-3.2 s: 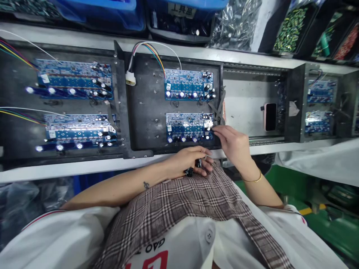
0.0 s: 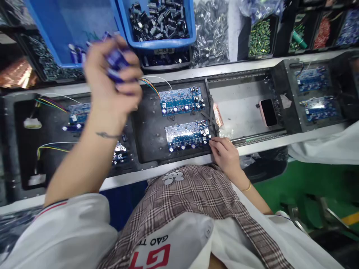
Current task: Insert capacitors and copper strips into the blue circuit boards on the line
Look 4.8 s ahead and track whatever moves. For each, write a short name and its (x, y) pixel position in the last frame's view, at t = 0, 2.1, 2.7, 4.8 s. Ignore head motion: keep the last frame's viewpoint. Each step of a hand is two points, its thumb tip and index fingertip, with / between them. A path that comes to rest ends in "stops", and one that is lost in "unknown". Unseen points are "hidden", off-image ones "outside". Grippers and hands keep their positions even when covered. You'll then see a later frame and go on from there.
left hand: (132, 69)/(147, 69) (30, 0)/(28, 1) (185, 80)/(187, 83) unknown
right hand: (214, 146)/(209, 145) (194, 89)/(187, 86) (199, 83)/(199, 83) (209, 122)/(205, 123)

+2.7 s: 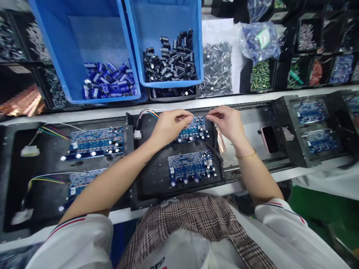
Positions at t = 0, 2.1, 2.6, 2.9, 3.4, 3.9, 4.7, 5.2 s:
right hand: (205, 118)/(205, 118) (214, 155)/(210, 154) (213, 155)/(210, 156) (214, 154)/(210, 155) (211, 158)/(210, 151) (205, 122)/(203, 122) (205, 121)/(206, 121) (205, 121)/(206, 121)

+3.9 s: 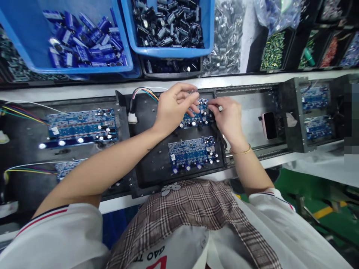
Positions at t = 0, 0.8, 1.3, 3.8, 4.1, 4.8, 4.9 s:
bunch of copper strips: hidden hidden hidden hidden (111, 108) (179, 143) (181, 142)
left hand: (198, 95)/(197, 91) (191, 85)/(188, 88) (195, 86)/(189, 91) unknown
right hand: (209, 105)/(206, 105) (209, 104)/(210, 105) (209, 103)/(210, 104) (220, 146)/(217, 146) (219, 145)/(218, 146) (206, 149)/(202, 139) (201, 157)/(189, 155)

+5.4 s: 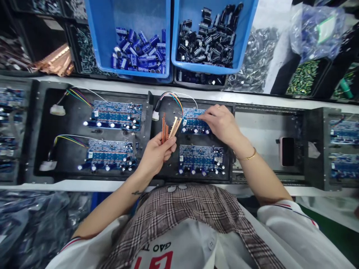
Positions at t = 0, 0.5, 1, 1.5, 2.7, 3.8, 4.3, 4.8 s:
bunch of copper strips: (169, 131) (169, 133) (172, 128) (182, 143) (148, 145) (154, 142) (157, 142) (154, 143)
left hand: (179, 138)/(174, 137) (183, 142)/(176, 145) (174, 135)/(178, 139) (189, 151)/(178, 152) (164, 154)/(161, 154) stops
right hand: (205, 118)/(197, 119) (200, 129)/(191, 123) (212, 127)/(202, 128) (203, 144)/(196, 144) (202, 169)/(193, 165) (211, 126)/(207, 128) (211, 127)/(207, 129) (210, 128)/(204, 129)

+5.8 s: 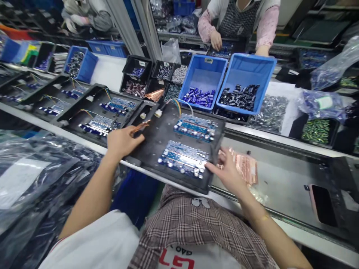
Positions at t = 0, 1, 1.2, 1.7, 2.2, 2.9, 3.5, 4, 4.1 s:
black tray with two blue circuit boards: hidden outside outside (272, 171) (219, 152) stops
bunch of copper strips: (140, 128) (194, 130) (238, 156) (258, 157) (241, 153) (215, 153) (222, 142) (211, 136) (209, 136)
left hand: (145, 135)/(139, 134) (203, 141)/(191, 150) (246, 163)/(229, 165) (268, 164)/(253, 169) (251, 160)/(242, 162) (218, 161)/(212, 162) (230, 145)/(227, 151) (217, 140)/(213, 143) (217, 141)/(212, 144)
right hand: (208, 164)/(219, 147) (340, 210)/outside (338, 211)/(357, 211) (260, 179)/(253, 170) (254, 164)/(253, 155) (244, 141)/(235, 142) (236, 150)/(238, 134) (232, 141)/(226, 142) (229, 142)/(223, 144)

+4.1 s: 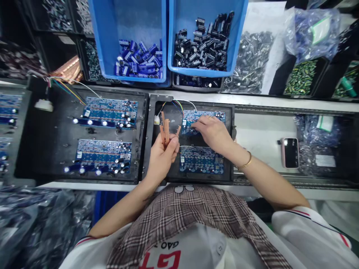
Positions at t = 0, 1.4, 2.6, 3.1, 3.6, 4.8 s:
bunch of copper strips: (167, 130) (177, 146) hidden hidden hidden hidden
left hand: (179, 137)/(175, 138) (174, 155)/(178, 155) (93, 48)/(74, 37) unknown
right hand: (200, 125)/(194, 128) (196, 161)/(189, 157) (207, 172)/(205, 172) (197, 170)/(189, 166) (200, 167)/(192, 164) (229, 115)/(224, 116)

